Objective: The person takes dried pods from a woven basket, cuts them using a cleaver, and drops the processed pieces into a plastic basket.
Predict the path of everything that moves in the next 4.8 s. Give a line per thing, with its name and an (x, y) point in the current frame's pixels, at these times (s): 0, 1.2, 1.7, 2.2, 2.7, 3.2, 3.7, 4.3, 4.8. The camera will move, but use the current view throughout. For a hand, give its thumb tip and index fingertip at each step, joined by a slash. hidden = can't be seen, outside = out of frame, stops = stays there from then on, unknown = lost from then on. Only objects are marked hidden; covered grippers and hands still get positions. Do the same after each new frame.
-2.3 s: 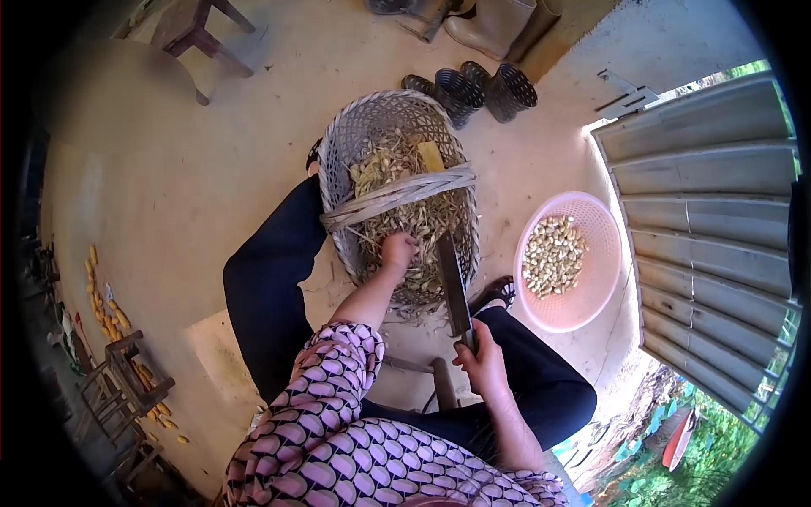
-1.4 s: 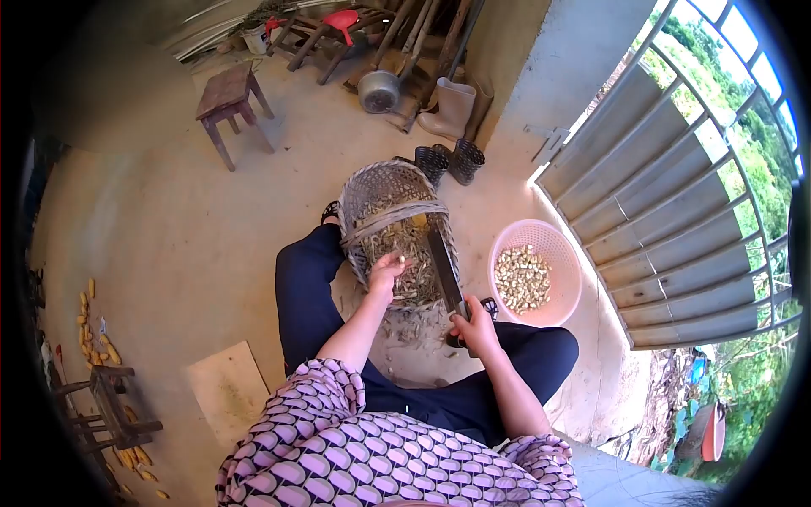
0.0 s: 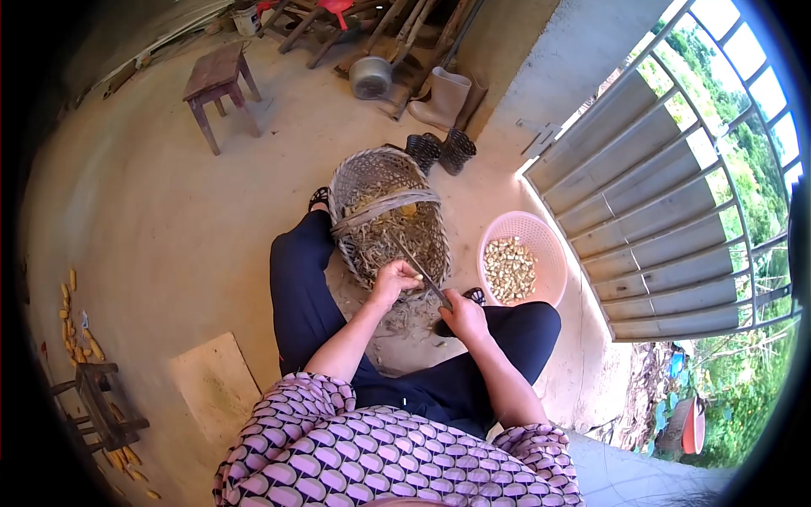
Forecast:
metal cleaver: (426, 276) (408, 274) (423, 278) (449, 264) (453, 261) (450, 255) (430, 264) (415, 271) (412, 272)
small dried pod: (418, 276) (382, 265) (414, 275) hidden hidden hidden hidden hidden hidden
small dried pod: hidden hidden hidden hidden hidden (400, 232) (393, 254) hidden hidden
left hand: (416, 279)/(414, 275) (383, 260)/(376, 262) (418, 275)/(410, 276) (396, 261)/(401, 255) (405, 284)/(406, 283) (398, 237)/(400, 228) (390, 249)/(395, 246) (392, 256)/(393, 254) (385, 250)/(392, 253)
right hand: (443, 311)/(447, 296) (435, 317)/(440, 298) (441, 314)/(446, 298) (456, 306)/(462, 295) (460, 301)/(463, 291) (457, 300)/(458, 291) (447, 309)/(452, 292) (446, 315)/(447, 297) (450, 313)/(446, 299)

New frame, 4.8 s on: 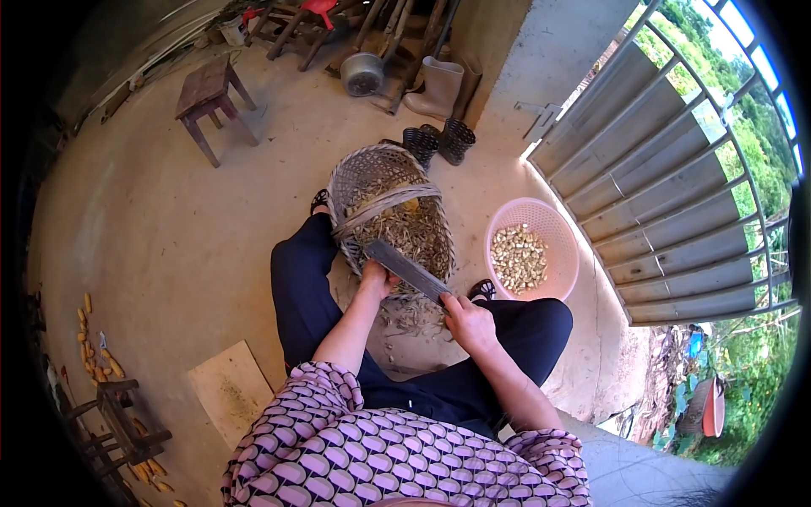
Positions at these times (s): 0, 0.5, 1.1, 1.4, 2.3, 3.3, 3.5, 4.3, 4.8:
metal cleaver: (411, 273) (446, 261) (429, 266) (412, 272) (445, 256) (441, 269) (451, 264) (472, 260) (469, 253)
small dried pod: hidden (418, 268) (396, 258) (390, 267) (404, 259) (432, 275) hidden hidden hidden
left hand: (385, 250)/(392, 253) (414, 270)/(418, 264) (393, 258)/(396, 252) (390, 257)/(390, 253) (401, 258)/(406, 248) (427, 277)/(429, 269) (393, 267)/(402, 262) (427, 241)/(426, 232) (374, 267)/(375, 264)
right hand: (453, 312)/(447, 298) (458, 301)/(463, 287) (449, 310)/(455, 291) (448, 314)/(447, 294) (457, 303)/(464, 287) (454, 307)/(459, 290) (461, 306)/(465, 293) (475, 299)/(479, 289) (475, 293)/(477, 282)

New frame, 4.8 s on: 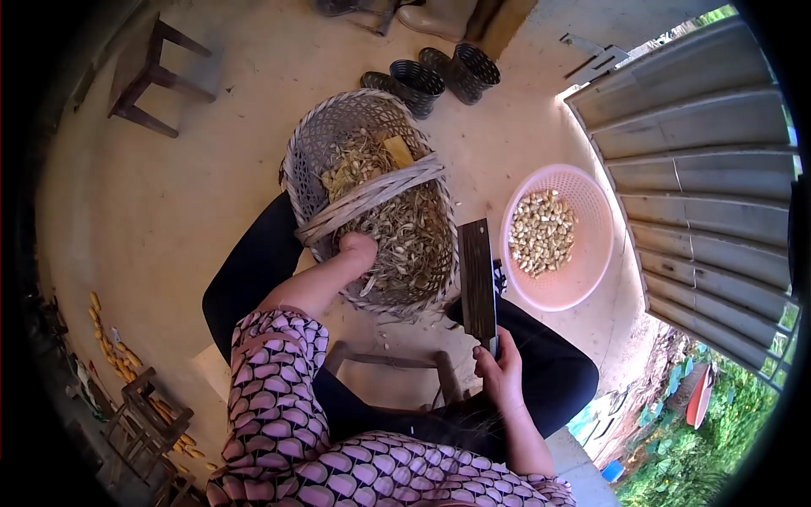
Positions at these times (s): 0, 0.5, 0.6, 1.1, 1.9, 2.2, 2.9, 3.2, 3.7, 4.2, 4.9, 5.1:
metal cleaver: (478, 285) (476, 298) (474, 298) (469, 290) (462, 314) (455, 311) (444, 318) (402, 346) (400, 345) (398, 344) (430, 318) (433, 314)
small dried pod: hidden hidden hidden hidden hidden hidden (386, 273) (375, 294) (368, 292) (373, 295) (382, 299) (417, 322)
left hand: (359, 256)/(361, 249) (371, 238)/(383, 219) (379, 224)/(384, 213) (393, 233)/(387, 224) (383, 252)/(387, 250) (388, 251)/(384, 256) (389, 284)/(388, 265) (377, 293)/(377, 294) (372, 290)/(377, 296) (367, 280)/(372, 273) (376, 298)/(380, 302) (412, 323)/(420, 316)
right hand: (478, 350)/(484, 330) (473, 362)/(480, 343) (473, 361)/(479, 342) (471, 355)/(478, 335) (464, 373)/(474, 350) (460, 369)/(472, 345) (455, 375)/(466, 353) (446, 392)/(447, 378) (446, 391)/(446, 378) (449, 385)/(444, 375) (448, 373)/(456, 353) (439, 373)/(454, 347)

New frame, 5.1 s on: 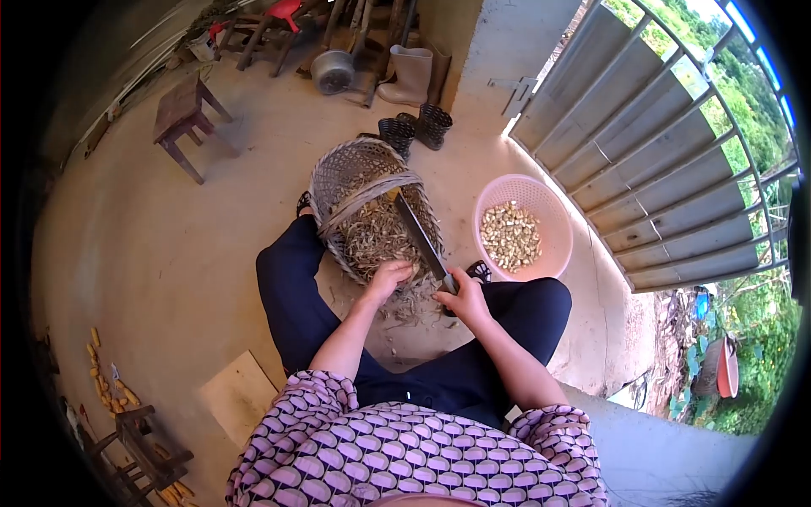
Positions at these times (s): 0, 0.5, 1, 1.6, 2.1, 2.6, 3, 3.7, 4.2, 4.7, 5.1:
metal cleaver: (423, 242) (428, 225) (423, 236) (397, 265) (428, 251) (471, 224) (464, 236) (456, 239) (449, 243) (444, 238) (441, 242)
small dried pod: (414, 267) (427, 282) (392, 251) (372, 256) (392, 258) hidden hidden hidden hidden hidden hidden
left hand: (411, 266)/(416, 264) (425, 284)/(430, 285) (386, 252)/(392, 245) (364, 248)/(369, 253) (389, 253)/(395, 249) (399, 234)/(402, 232) (397, 232)/(396, 224) (386, 240)/(392, 238) (393, 250)/(395, 243) (391, 249)/(389, 243) (380, 250)/(374, 254)
right hand: (436, 295)/(444, 272) (436, 281)/(441, 261) (437, 290)/(444, 274) (427, 306)/(429, 285) (440, 292)/(447, 277) (472, 276)/(477, 262) (470, 280)/(475, 267) (463, 285)/(468, 271) (460, 283)/(463, 271) (453, 286)/(457, 271) (449, 289)/(454, 274)

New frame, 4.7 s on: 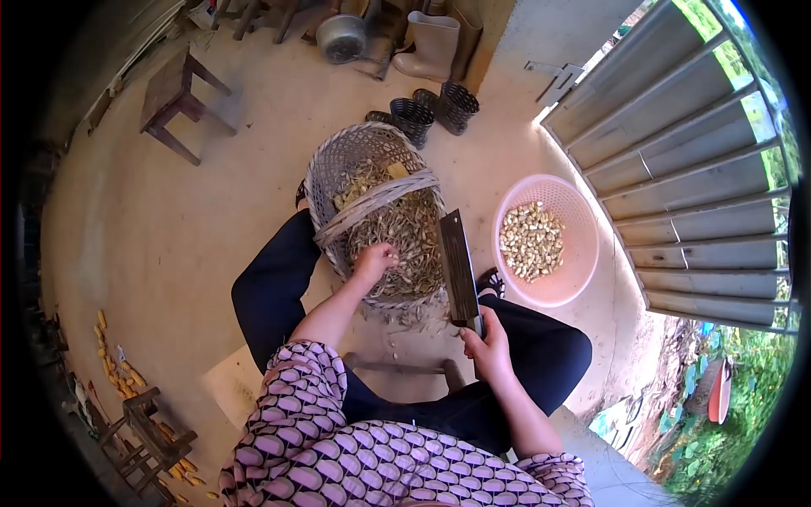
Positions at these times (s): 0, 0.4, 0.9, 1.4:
metal cleaver: (459, 271) (454, 276) (441, 278) (430, 283)
small dried pod: hidden hidden (378, 249) (391, 270)
left hand: (398, 261)/(396, 253) (384, 262)/(378, 264) (379, 259)/(377, 252) (388, 274)/(388, 270)

